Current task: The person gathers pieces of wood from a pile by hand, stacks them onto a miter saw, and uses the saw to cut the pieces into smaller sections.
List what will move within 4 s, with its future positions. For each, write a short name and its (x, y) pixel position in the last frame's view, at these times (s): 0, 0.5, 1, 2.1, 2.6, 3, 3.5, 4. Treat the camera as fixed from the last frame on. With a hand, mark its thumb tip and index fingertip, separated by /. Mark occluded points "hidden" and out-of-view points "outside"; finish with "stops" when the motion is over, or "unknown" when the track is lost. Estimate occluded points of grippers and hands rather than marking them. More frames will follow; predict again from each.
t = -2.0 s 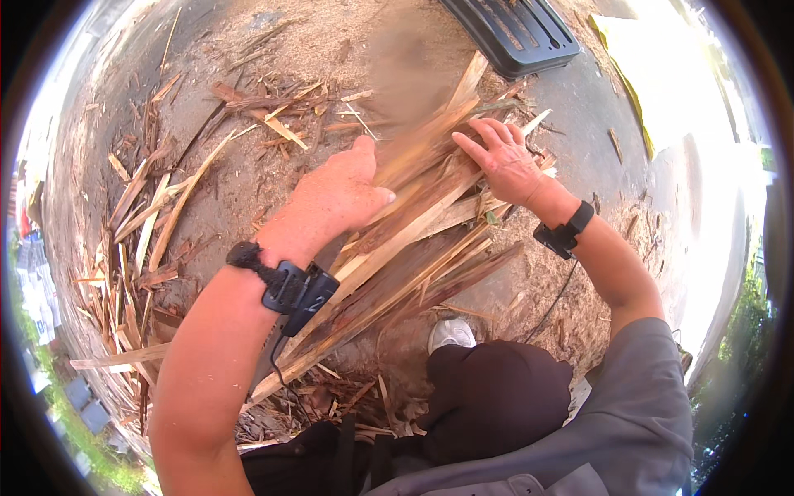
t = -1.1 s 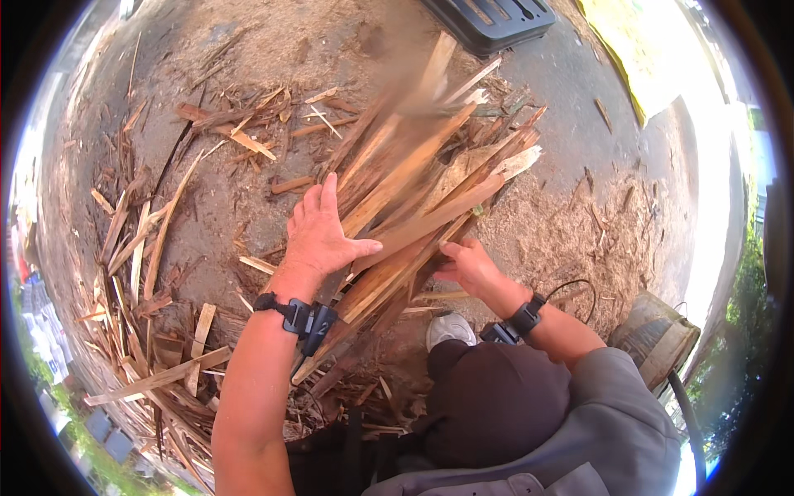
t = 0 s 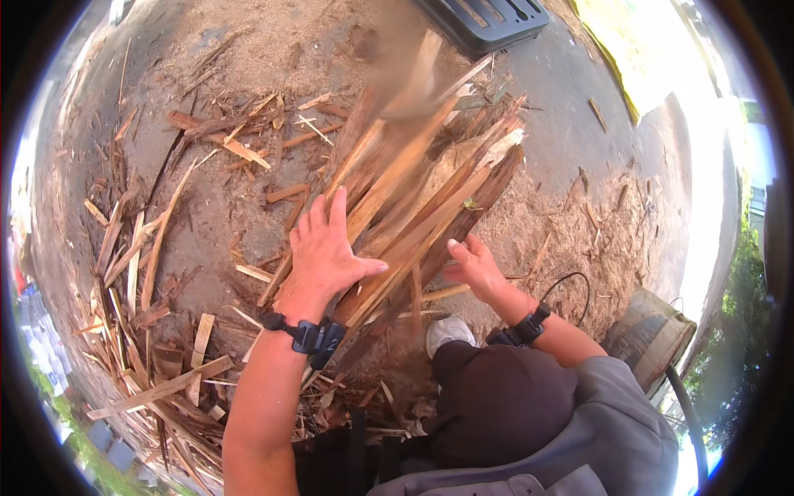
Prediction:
bundle of long wood strips: (399, 217) (395, 205) (388, 210) (381, 211) (374, 231) (385, 211) (419, 209) (425, 231)
left hand: (374, 265)/(336, 190) (373, 264)/(339, 192) (368, 263)/(337, 191) (347, 248)/(293, 192) (354, 235)/(321, 197) (355, 222)/(334, 204) (393, 227)/(373, 194) (414, 228)/(390, 197)
right hand: (453, 238)/(461, 225) (437, 252)/(439, 246) (525, 484)/(523, 475) (436, 251)/(438, 259) (424, 249)/(416, 250) (395, 248)/(395, 238) (427, 267)/(423, 249) (441, 281)/(429, 261)

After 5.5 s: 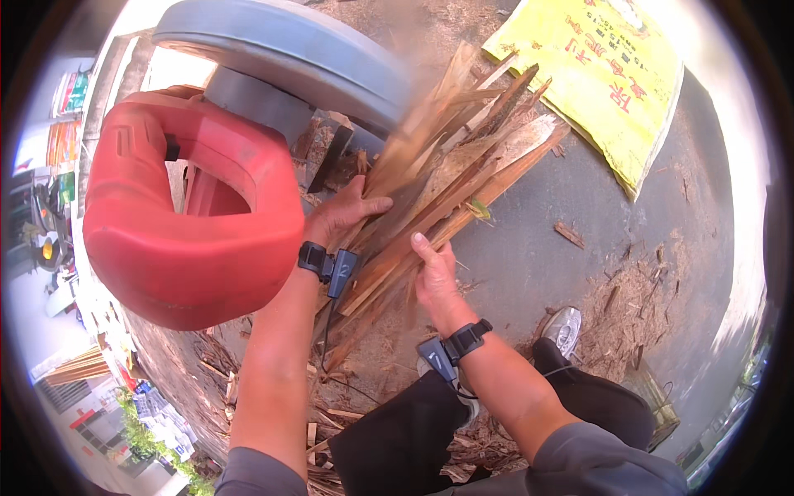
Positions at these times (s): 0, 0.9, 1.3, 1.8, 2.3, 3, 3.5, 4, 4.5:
bundle of long wood strips: (416, 198) (392, 172) (397, 180) (369, 216) (372, 206) (360, 210) (361, 211) (373, 199) (376, 200)
red and gray miter saw: (242, 143) (242, 143) (242, 143) (242, 143) (226, 127) (211, 101) (222, 90) stops
left hand: (391, 204)/(378, 180) (385, 227)/(342, 183) (405, 237)/(359, 193) (389, 213)/(358, 177) (397, 219)/(392, 180) (389, 215)/(377, 168) (391, 212)/(375, 167) (391, 213)/(373, 170) (406, 201)/(360, 154)
right hand: (404, 245)/(415, 223) (388, 196)/(399, 189) (395, 188)/(388, 212) (417, 225)/(422, 214) (293, 313)/(280, 27) (99, 129)/(106, 67) (263, 49)/(269, 6) (475, 142)/(471, 144) (451, 108)/(436, 114)

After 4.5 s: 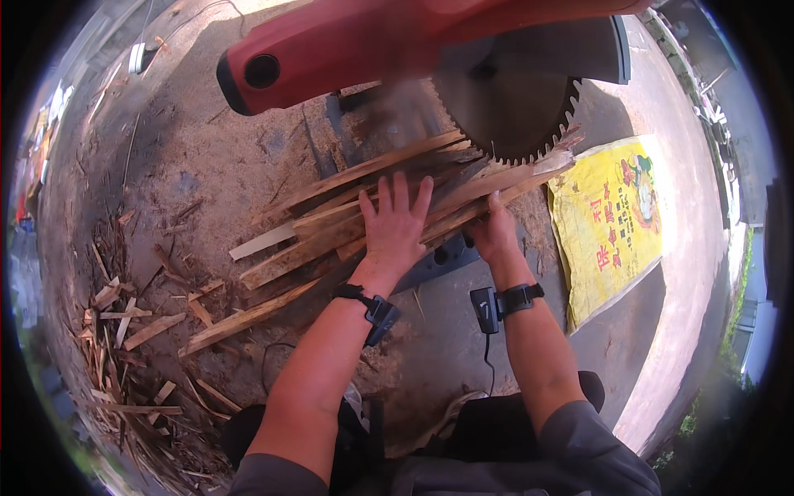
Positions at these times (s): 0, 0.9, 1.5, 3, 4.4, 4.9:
bundle of long wood strips: (391, 217) (397, 216) (384, 222) (391, 221) (375, 227) (369, 227)
left hand: (422, 236)/(428, 174) (405, 225)/(378, 158) (411, 249)/(398, 176) (418, 230)/(416, 186) (417, 225)/(417, 188) (419, 218)/(418, 181)
right hand: (495, 190)/(476, 186) (426, 220)/(429, 212) (430, 213)/(423, 199) (535, 268)/(505, 253) outside outside

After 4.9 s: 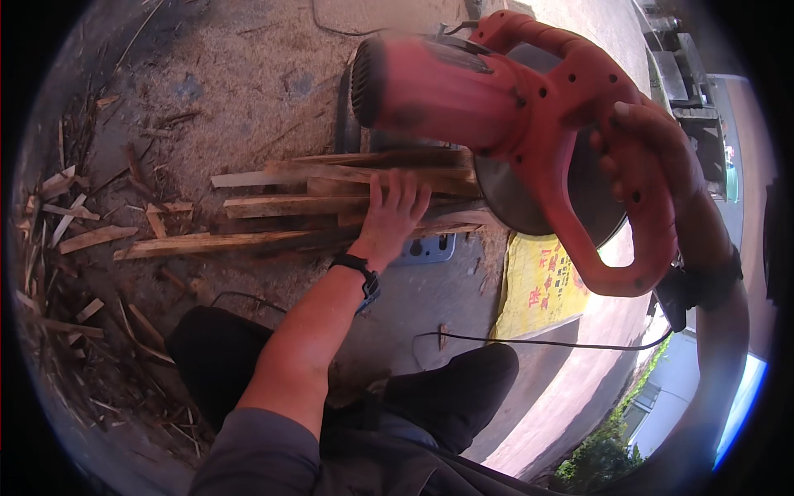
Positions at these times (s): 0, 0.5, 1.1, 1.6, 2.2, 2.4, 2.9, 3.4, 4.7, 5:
bundle of long wood strips: (360, 202) (351, 203) (340, 207) (324, 206) (315, 203) (315, 202) (325, 200) (350, 207) (354, 203) (353, 195)
red and gray miter saw: (527, 124) (518, 146) (497, 165) (487, 172) (481, 174) (477, 169) (484, 167) (543, 124) hidden (543, 99)
left hand: (406, 210)/(422, 181) (406, 209)/(418, 179) (407, 205)/(419, 175) (413, 198)/(419, 177) (403, 212)/(429, 189) (395, 208)/(421, 182) (396, 205)/(415, 177) (395, 216)/(411, 184) (364, 162)/(377, 141) (363, 157)/(371, 135)
right hand: (613, 105)/(590, 105) (586, 157)/(568, 137) (543, 217)/(539, 176) (519, 243)/(526, 207) (501, 256)/(511, 218) (505, 251)/(511, 216) (511, 239)/(517, 206) (706, 185)/(665, 119) unknown

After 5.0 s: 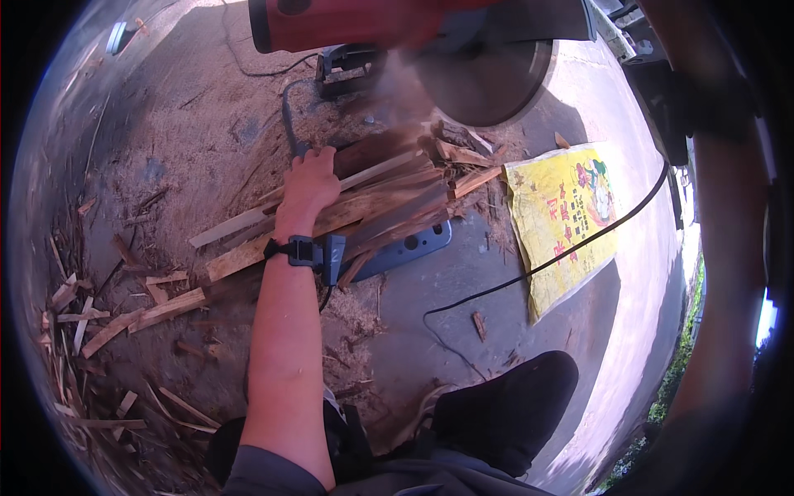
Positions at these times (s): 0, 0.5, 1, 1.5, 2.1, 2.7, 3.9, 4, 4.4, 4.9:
bundle of long wood strips: (333, 213) (337, 215) (350, 207) (361, 220) (349, 205) (348, 204) (349, 209) (351, 206) (344, 210) (355, 205)
small brown wood scrap: (479, 325) (479, 325) (479, 325) (479, 325) (462, 321) (560, 225) (553, 226) stops
handful of short wood sticks: hidden hidden hidden (478, 170) (478, 170) (478, 170) (456, 157) (454, 157) (445, 162) (445, 134)
left hand: (327, 174)/(328, 151) (375, 189)/(351, 137) (365, 226)/(356, 149) (372, 229)/(369, 153) (341, 230)/(347, 147) (336, 226)/(341, 145) (350, 248)/(311, 168) (355, 241)/(327, 183) (351, 250)/(311, 181) (352, 237)/(326, 181)

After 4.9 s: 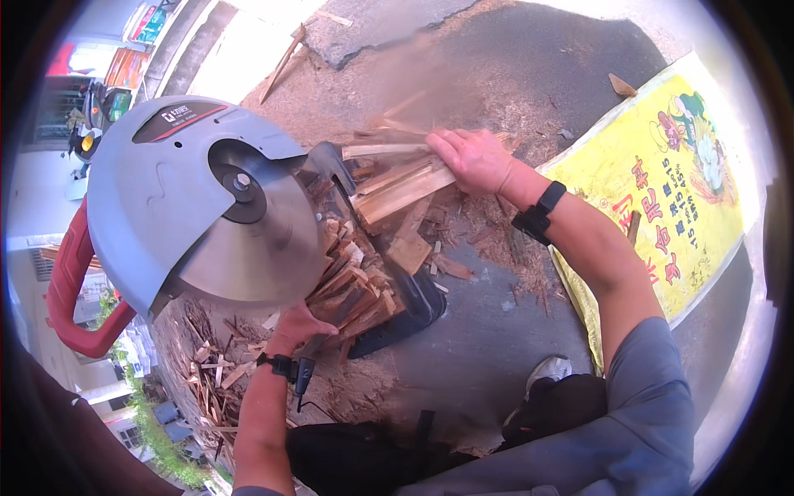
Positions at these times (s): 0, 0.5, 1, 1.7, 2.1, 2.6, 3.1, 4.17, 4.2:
handful of short wood sticks: (407, 184) (667, 156) (654, 206) stops
handful of short wood pieces: (400, 180) (400, 180) (400, 180) (380, 203) (369, 215) (375, 217) (654, 201) (635, 202) (635, 202)
right hand: (451, 161)/(435, 139) (667, 204)/(684, 179) (548, 178)/(560, 122) (429, 213)/(391, 159) (413, 241)/(377, 180) (410, 247)/(403, 182) (640, 245)/(674, 192) (421, 272)/(399, 244) (422, 270)/(398, 244)

